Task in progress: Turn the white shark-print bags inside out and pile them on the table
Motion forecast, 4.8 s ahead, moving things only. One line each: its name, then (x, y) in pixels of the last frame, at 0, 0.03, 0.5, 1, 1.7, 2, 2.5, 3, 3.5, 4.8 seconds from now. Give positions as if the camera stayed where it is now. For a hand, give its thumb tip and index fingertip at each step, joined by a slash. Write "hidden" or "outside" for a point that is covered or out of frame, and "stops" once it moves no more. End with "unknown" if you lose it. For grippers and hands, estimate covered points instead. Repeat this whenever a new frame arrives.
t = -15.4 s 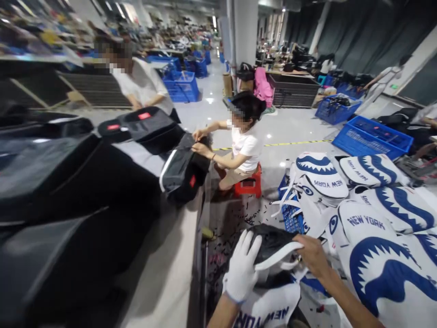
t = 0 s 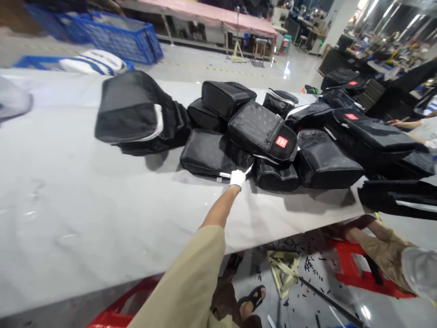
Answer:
white shark-print bag with black lining: (215, 155) (215, 156) (217, 226) (233, 325) (285, 257) (285, 233) (286, 233) (285, 234) (286, 238) (291, 235)
left hand: (245, 178)/(243, 178) (245, 180)/(243, 180) (242, 265)/(240, 264) outside (283, 316)/(276, 294) (281, 286)/(273, 263) (275, 274)/(275, 264) (272, 222)/(271, 214) (245, 231)/(247, 228) (284, 278)/(278, 269)

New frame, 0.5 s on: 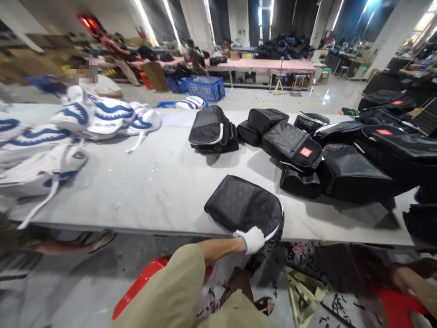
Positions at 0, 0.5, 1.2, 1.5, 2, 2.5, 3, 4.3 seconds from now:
white shark-print bag with black lining: (244, 208) (247, 268) (292, 223) (295, 210) (296, 211) (296, 212) (295, 212) (300, 212)
left hand: (259, 244)/(258, 243) (280, 322)/(276, 316) (284, 263)/(282, 249) (287, 251)/(283, 234) (283, 241)/(285, 236) (286, 202)/(287, 199) (264, 199)/(267, 201) (290, 243)/(287, 238)

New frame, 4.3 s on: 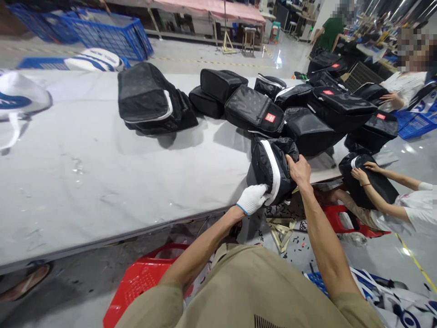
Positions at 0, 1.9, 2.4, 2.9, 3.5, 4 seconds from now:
white shark-print bag with black lining: (273, 169) (261, 184) (281, 179) (294, 221) (340, 243) (334, 243)
left hand: (269, 195)/(266, 193) (242, 184)/(249, 176) unknown
right hand: (287, 155)/(292, 161) (284, 161)/(289, 158) (280, 182)/(285, 169) (327, 240)/(327, 231) (385, 257)/(374, 257) (384, 238)/(369, 246)

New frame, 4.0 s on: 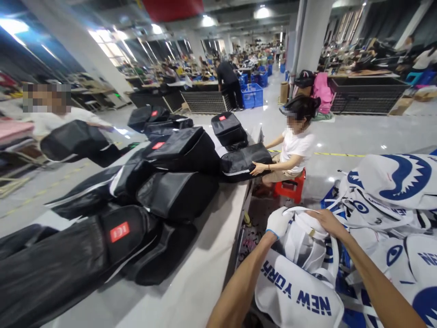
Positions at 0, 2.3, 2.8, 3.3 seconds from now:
white shark-print bag with black lining: (300, 269) (296, 291) (270, 287) (279, 298)
left hand: (292, 213)/(291, 216) (274, 246)/(274, 248) (246, 248)/(242, 258) (248, 280)/(246, 280)
right hand: (306, 211)/(311, 223) (319, 254)/(314, 259) (297, 251)/(306, 266) (300, 248)/(301, 254)

